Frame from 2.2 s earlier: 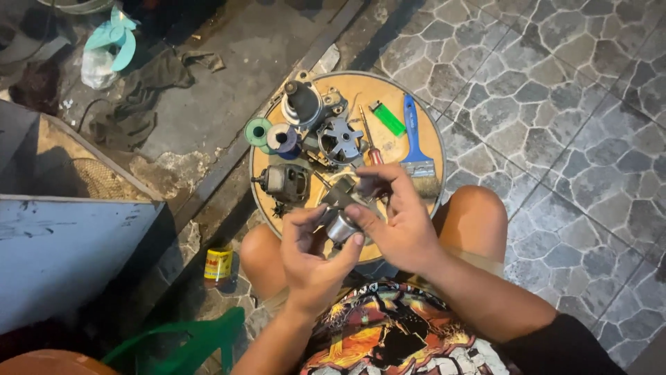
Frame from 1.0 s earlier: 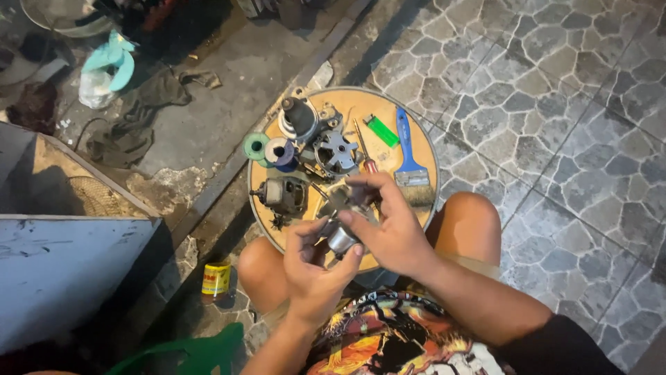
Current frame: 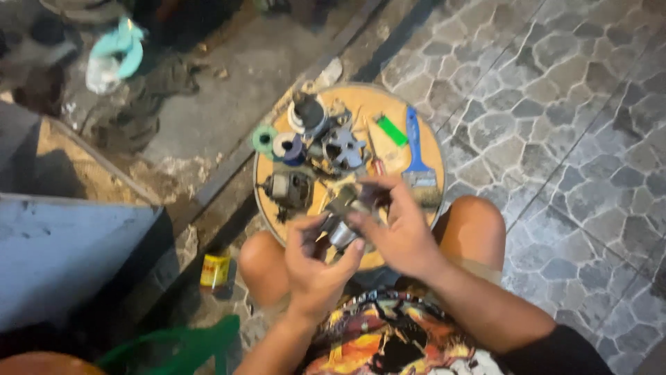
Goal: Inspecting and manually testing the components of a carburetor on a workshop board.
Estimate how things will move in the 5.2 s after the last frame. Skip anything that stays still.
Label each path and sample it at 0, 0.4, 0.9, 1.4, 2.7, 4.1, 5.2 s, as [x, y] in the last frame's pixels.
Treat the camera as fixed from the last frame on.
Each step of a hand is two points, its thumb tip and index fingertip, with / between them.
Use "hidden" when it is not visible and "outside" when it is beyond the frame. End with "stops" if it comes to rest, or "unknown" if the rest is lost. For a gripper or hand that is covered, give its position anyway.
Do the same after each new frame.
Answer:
dark piece of sandpaper: [339, 208] [341, 213] [341, 212] [340, 214] [361, 213] [353, 223] [367, 216]
left hand: [359, 245]/[325, 220] [362, 246]/[322, 220] [361, 246]/[325, 220] [354, 248]/[320, 222] [330, 226]/[326, 199] [355, 242]/[340, 207] [336, 234]/[332, 205]
right hand: [352, 217]/[360, 183] [350, 222]/[360, 184] [350, 220]/[359, 184] [347, 222]/[357, 183] [374, 221]/[367, 196] [358, 219]/[373, 210] [355, 234]/[362, 204]

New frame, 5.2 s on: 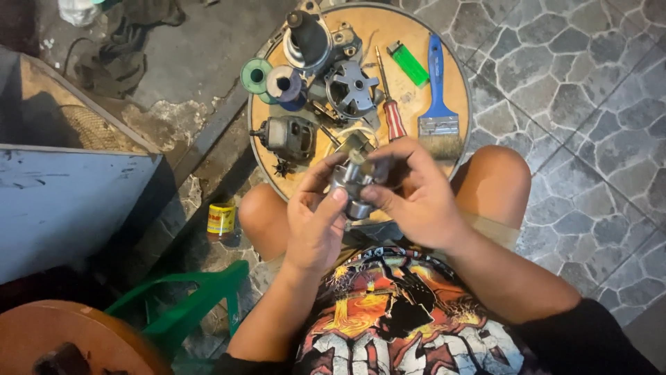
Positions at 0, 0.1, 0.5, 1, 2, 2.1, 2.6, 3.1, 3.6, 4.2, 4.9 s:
silver metal carburetor part: [355, 190] [358, 191] [357, 189] [360, 193] [360, 197] [358, 194] [359, 195] [360, 200] [365, 202] [357, 200] [352, 196]
dark piece of sandpaper: [379, 172] [386, 170] [384, 174] [385, 171] [370, 169] [368, 176] [363, 175] [359, 169] [366, 177] [362, 195] [355, 189]
left hand: [342, 192]/[338, 158] [346, 193]/[344, 159] [343, 191]/[345, 158] [351, 197]/[346, 160] [383, 208]/[329, 157] [375, 208]/[315, 155] [374, 205]/[325, 165] [380, 201]/[338, 166] [384, 219]/[341, 165] [368, 215]/[345, 168] [359, 210]/[340, 167]
right hand: [364, 193]/[373, 158] [371, 180]/[385, 140] [367, 192]/[376, 148] [372, 184]/[385, 133] [360, 170]/[377, 127] [363, 182]/[379, 138] [363, 177]/[380, 135] [362, 172]/[379, 130] [363, 181]/[383, 134] [370, 192]/[384, 143] [367, 185]/[378, 142]

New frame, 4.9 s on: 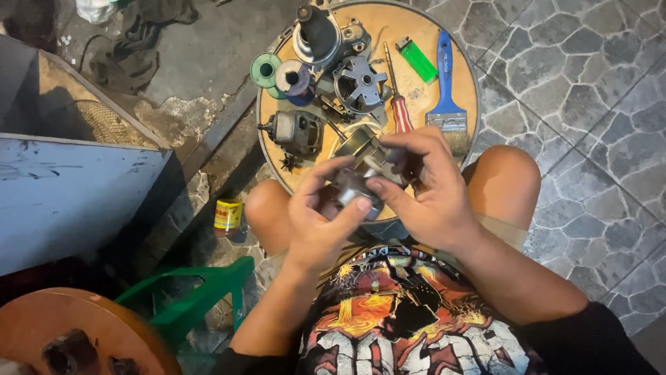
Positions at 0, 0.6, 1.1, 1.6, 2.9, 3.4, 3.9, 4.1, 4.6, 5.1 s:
dark piece of sandpaper: [360, 182] [372, 173] [374, 169] [382, 168] [384, 160] [387, 174] [405, 163] [389, 169] [369, 166] [370, 178]
left hand: [364, 203]/[346, 161] [365, 198]/[346, 158] [367, 194]/[345, 156] [372, 194]/[351, 156] [330, 165]/[353, 149] [334, 166]/[356, 166] [336, 171]/[355, 167] [344, 170]/[356, 159] [377, 193]/[361, 156] [375, 204]/[344, 156]
right hand: [372, 179]/[384, 136] [375, 174]/[382, 138] [374, 171]/[383, 135] [376, 173]/[385, 139] [378, 177]/[387, 140] [376, 172]/[385, 164] [393, 160]/[398, 155] [389, 167]/[392, 160] [371, 171]/[386, 138] [372, 180]/[385, 136]

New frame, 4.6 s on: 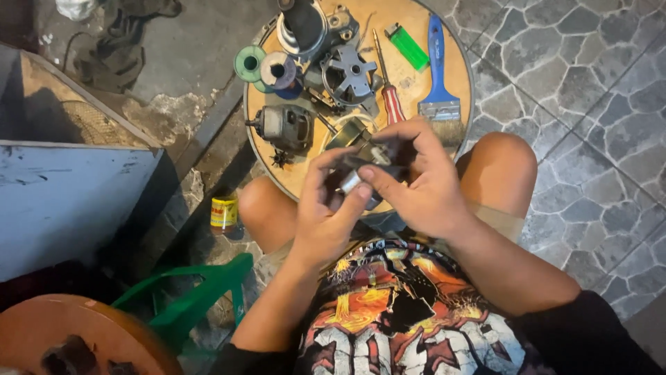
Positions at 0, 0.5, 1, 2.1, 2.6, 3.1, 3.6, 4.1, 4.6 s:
silver metal carburetor part: [356, 181] [354, 181] [352, 186] [358, 187] [362, 183] [345, 176] [354, 188] [357, 198] [355, 193]
dark piece of sandpaper: [359, 164] [361, 175] [363, 177] [359, 169] [362, 170] [381, 165] [380, 159] [372, 170] [376, 165]
left hand: [369, 190]/[352, 153] [367, 201]/[334, 153] [373, 202]/[336, 159] [374, 190]/[339, 160] [377, 194]/[337, 154] [360, 190]/[307, 143] [344, 177]/[349, 147] [335, 183]/[351, 174] [332, 180]/[348, 167]
right hand: [362, 168]/[375, 134] [363, 178]/[375, 132] [368, 176]/[375, 126] [367, 171]/[378, 120] [364, 180]/[379, 126] [374, 173]/[380, 127] [378, 165]/[377, 153] [363, 166]/[371, 156] [383, 163]/[387, 156]

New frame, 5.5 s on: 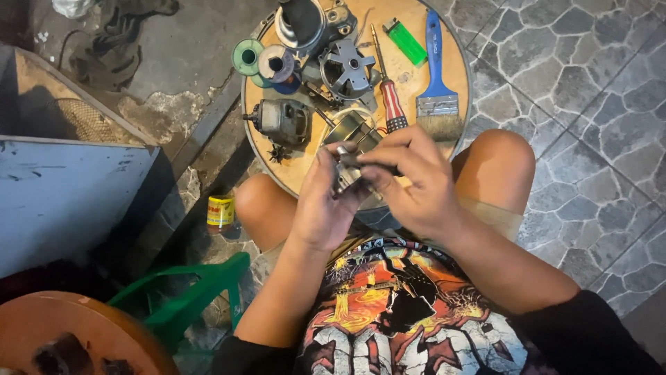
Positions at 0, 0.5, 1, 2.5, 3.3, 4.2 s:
silver metal carburetor part: [349, 175] [338, 182] [334, 186] [341, 180] [338, 172] [341, 179]
dark piece of sandpaper: [359, 161] [345, 162] [349, 167] [352, 183] [347, 178] hidden
left hand: [321, 152]/[350, 145] [299, 140]/[340, 144] [292, 145]/[330, 154] [304, 149]/[333, 164] stops
right hand: [365, 165]/[361, 155] [356, 201]/[354, 166] [354, 212]/[349, 176] [351, 208]/[348, 194] [348, 204]/[343, 194] [354, 189]/[352, 182]

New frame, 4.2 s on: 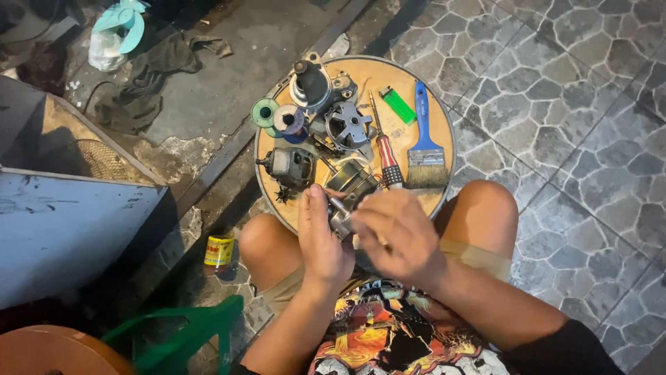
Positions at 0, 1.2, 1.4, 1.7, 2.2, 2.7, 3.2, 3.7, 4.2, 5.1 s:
silver metal carburetor part: [341, 218] [342, 216] [345, 216] [344, 215] [343, 214] [344, 212] [345, 212] [351, 217] [344, 223] [365, 236]
dark piece of sandpaper: hidden [361, 214] [365, 206] [360, 222] [359, 210] [353, 216] [353, 218] [362, 218] [369, 230] [382, 254]
left hand: [310, 189]/[332, 201] [308, 189]/[325, 199] [312, 188]/[328, 200] [315, 188]/[332, 201] [314, 187]/[329, 200] [315, 186]/[332, 197] [315, 190]/[338, 204] [318, 194]/[340, 206] [312, 199]/[339, 211] [326, 207]/[351, 218]
right hand: [353, 226]/[352, 220] [358, 220]/[363, 211] [367, 209]/[374, 197] [357, 229]/[358, 216] [362, 215]/[361, 205] [358, 224]/[355, 217] [355, 237]/[354, 229] [365, 224]/[364, 217] [352, 257]/[351, 249] [382, 274]/[383, 259]

